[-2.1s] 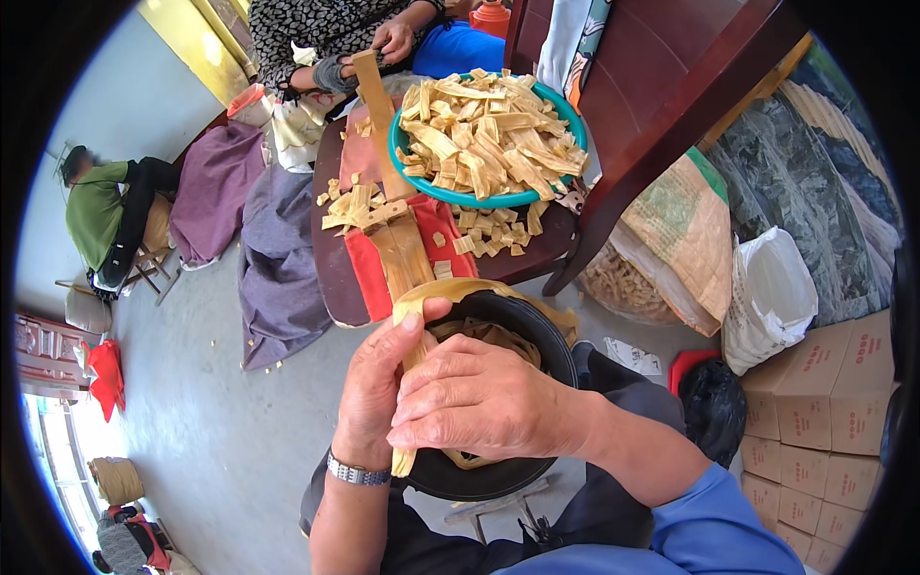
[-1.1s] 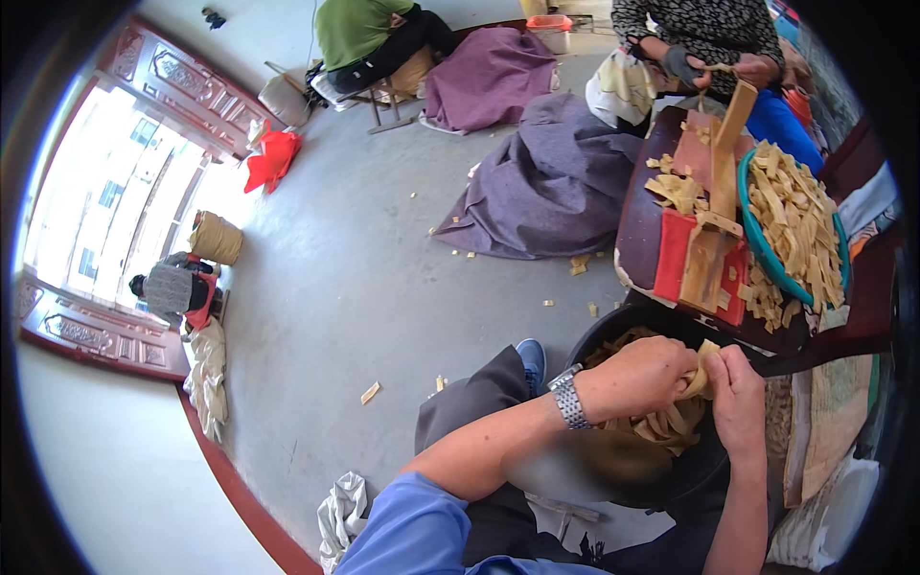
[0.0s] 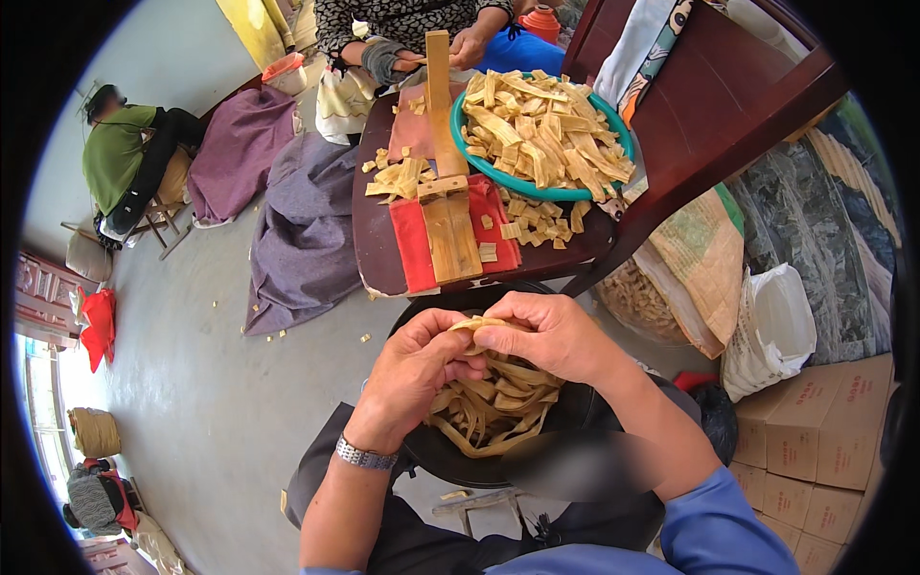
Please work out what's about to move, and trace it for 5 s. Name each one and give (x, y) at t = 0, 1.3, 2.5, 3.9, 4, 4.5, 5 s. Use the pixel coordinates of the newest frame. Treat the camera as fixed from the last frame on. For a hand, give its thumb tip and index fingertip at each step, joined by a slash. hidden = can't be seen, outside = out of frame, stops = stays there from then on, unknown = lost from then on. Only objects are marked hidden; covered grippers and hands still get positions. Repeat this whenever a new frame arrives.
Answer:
long pale yellow tofu skin strip: (474, 328) (452, 337) (427, 373) (461, 243) (460, 248) (473, 269) (503, 332)
left hand: (466, 332)/(471, 324) (404, 332)/(419, 339) (388, 302)/(416, 335) (431, 238)/(431, 239) (434, 243)/(434, 245) (430, 264)/(418, 281) (477, 316)/(510, 325)
right hand: (481, 335)/(481, 333) (484, 347)/(487, 343) (432, 406)/(452, 402) (492, 246)/(490, 234) (493, 253)/(489, 244) (496, 271)/(492, 263) (468, 413)/(444, 407)

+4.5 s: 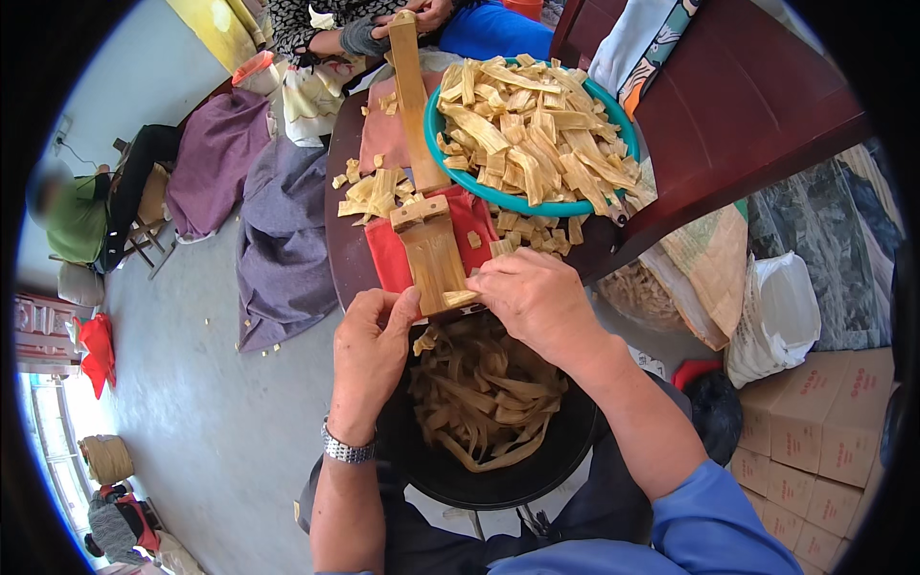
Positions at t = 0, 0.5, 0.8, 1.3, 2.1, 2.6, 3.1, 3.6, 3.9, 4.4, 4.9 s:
long pale yellow tofu skin strip: (460, 298) (496, 386) (483, 372) (479, 383) (505, 392) (488, 378) (486, 385) (444, 393) (448, 391) (481, 415) (470, 473)
left hand: (412, 294)/(403, 310) (466, 369)/(503, 379) (473, 348)/(493, 345) (508, 415)/(516, 398) (492, 394)/(500, 357) (472, 386)/(492, 375) (471, 381)/(472, 355) (392, 361)/(431, 363) (362, 354)/(390, 379) (484, 432)/(485, 411) (461, 485)/(439, 493)
right hand: (486, 298)/(481, 290) (463, 465)/(438, 467) (477, 484)/(455, 484) (482, 410)/(485, 388) (502, 371)/(511, 389) (499, 380)/(489, 355) (492, 359)/(492, 371) (468, 407)/(473, 401) (484, 404)/(493, 396) (474, 426)/(494, 413) (499, 492)/(522, 468)

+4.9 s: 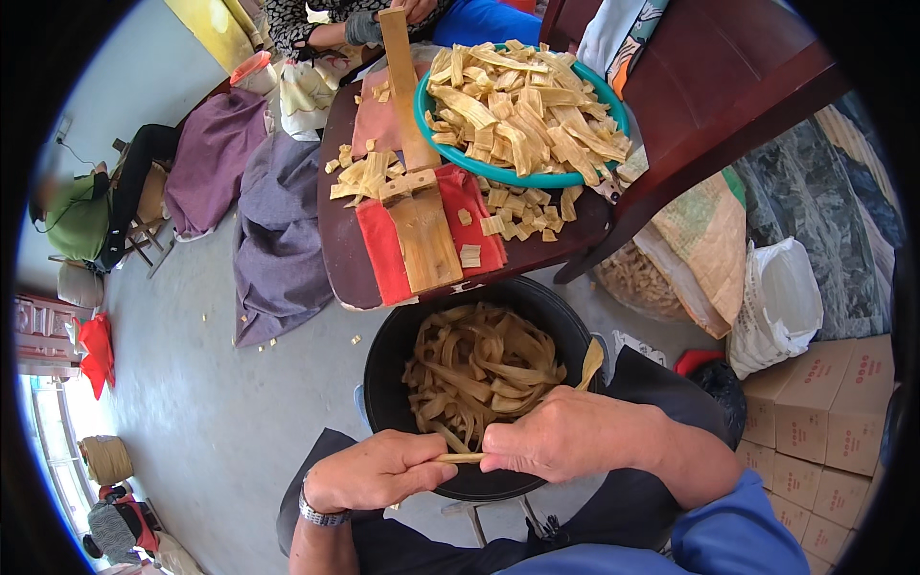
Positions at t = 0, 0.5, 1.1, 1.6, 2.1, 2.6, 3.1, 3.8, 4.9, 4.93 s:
long pale yellow tofu skin strip: (463, 457) (433, 255) (455, 255) (471, 342) (471, 324) (498, 375) (480, 380) (490, 378) (468, 370) (467, 370)
left hand: (454, 470)/(431, 480) (401, 268)/(400, 253) (398, 275)/(395, 281) (434, 320)/(491, 341) (485, 337)/(500, 317) (504, 404)/(519, 390) (464, 377)/(471, 356) (468, 388)/(461, 338) (449, 378)/(450, 371) (448, 382)/(450, 373)
right hand: (493, 476)/(517, 451) (480, 268)/(459, 236) (476, 274)/(473, 250) (450, 468)/(409, 449) (457, 462)/(434, 444) (498, 348)/(510, 349) (481, 356)/(494, 379) (482, 336)/(478, 343) (483, 364)/(468, 368) (482, 366)/(467, 366)

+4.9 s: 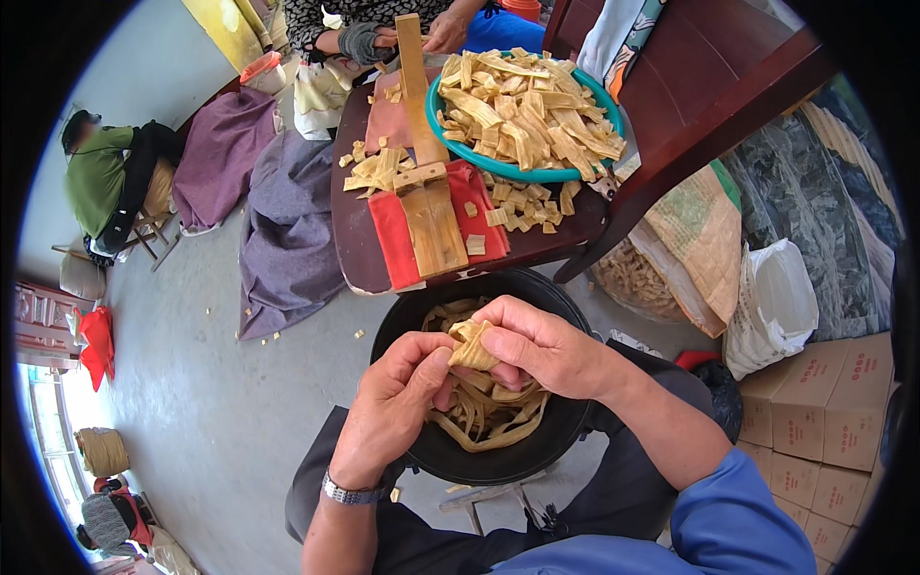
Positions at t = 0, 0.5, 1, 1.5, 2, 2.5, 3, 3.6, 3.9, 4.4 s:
long pale yellow tofu skin strip: (471, 346) (447, 358) (439, 343) (433, 362) (452, 354) (439, 280) (437, 228) (464, 211) (444, 286) (445, 348)
left hand: (453, 356)/(455, 351) (407, 347)/(416, 356) (349, 325)/(370, 329) (443, 355)/(439, 351) (428, 342)/(443, 337) (420, 288)/(417, 273) (414, 240)/(409, 230) (401, 240)/(397, 218) (400, 252)/(425, 254) (398, 274)/(434, 296)
right hand: (485, 341)/(471, 343) (465, 375)/(472, 350) (472, 362)/(471, 347) (457, 381)/(486, 369) (475, 361)/(473, 337) (473, 291)/(470, 273) (476, 236)/(466, 225) (456, 237)/(468, 240) (423, 304)/(425, 286) (440, 366)/(459, 349)

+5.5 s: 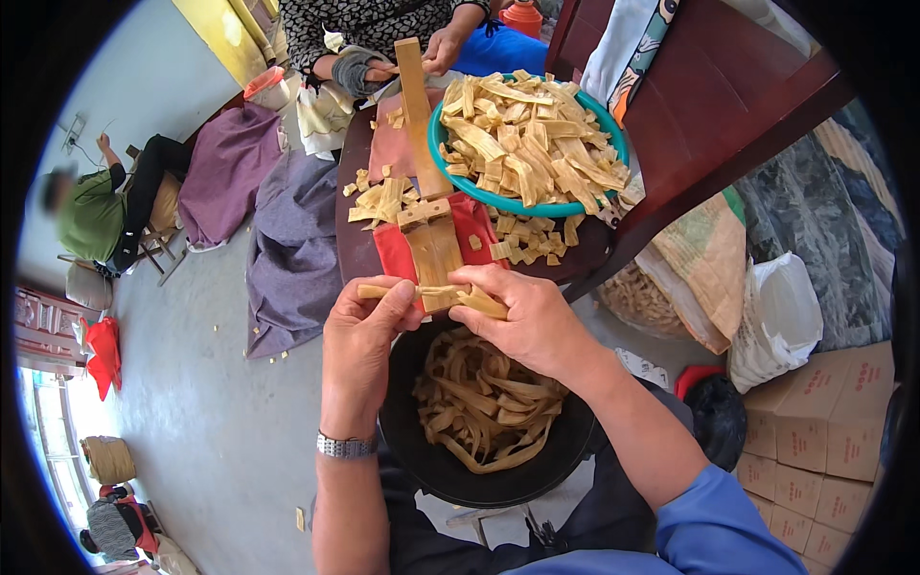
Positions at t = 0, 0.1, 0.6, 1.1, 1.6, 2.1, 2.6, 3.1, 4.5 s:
long pale yellow tofu skin strip: (460, 296) (460, 289) (460, 263) (461, 264) (493, 242) (511, 314) (573, 337) (514, 401) (509, 371)
left hand: (403, 289)/(403, 286) (403, 283)/(402, 280) (404, 265)/(403, 257) (422, 275)/(422, 271) (409, 286)/(410, 288) (387, 297)/(375, 284) (440, 359)/(428, 348) (497, 381)/(523, 414) (512, 399)/(522, 374)
right hand: (461, 316)/(463, 290) (461, 307)/(463, 276) (460, 271)/(458, 245) (461, 272)/(460, 258) (487, 257)/(498, 248) (477, 307)/(487, 294) (545, 339)/(558, 331) (504, 408)/(524, 400) (482, 433)/(472, 416)

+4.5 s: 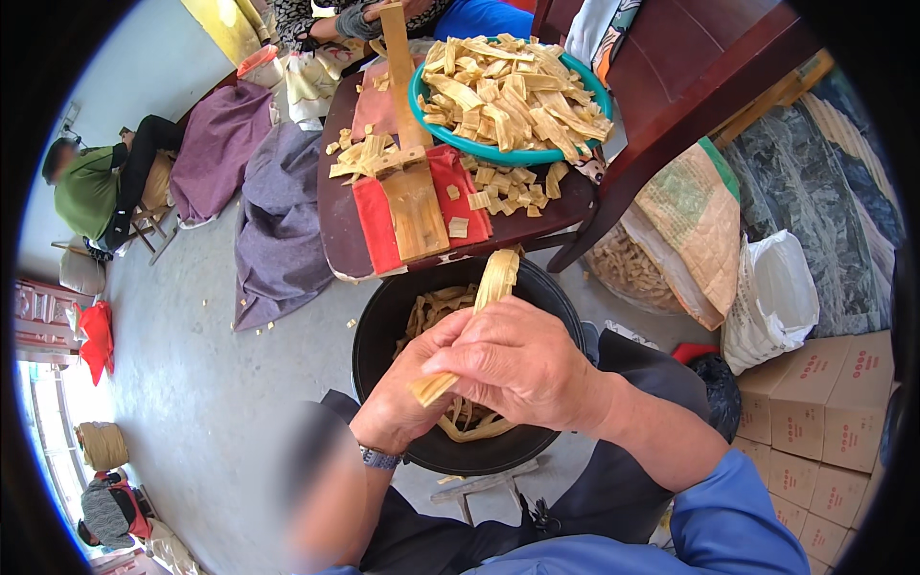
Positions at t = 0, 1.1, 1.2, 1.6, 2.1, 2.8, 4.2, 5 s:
long pale yellow tofu skin strip: (482, 316) (466, 335) (472, 349) (496, 440) (493, 498) (497, 537) (497, 573) (483, 569)
left hand: (486, 350)/(499, 325) (455, 353)/(457, 331) (463, 364)/(465, 345) (481, 449)/(487, 434) (487, 499)/(503, 483) (484, 542)/(488, 514) (462, 572)/outside outside/(504, 573)
right hand: (450, 381)/(437, 359) (455, 344)/(473, 346) (462, 356)/(482, 350) (489, 452)/(495, 434) (507, 498)/(497, 494) (520, 539)/(518, 532) outside/(544, 562) outside/(476, 571)

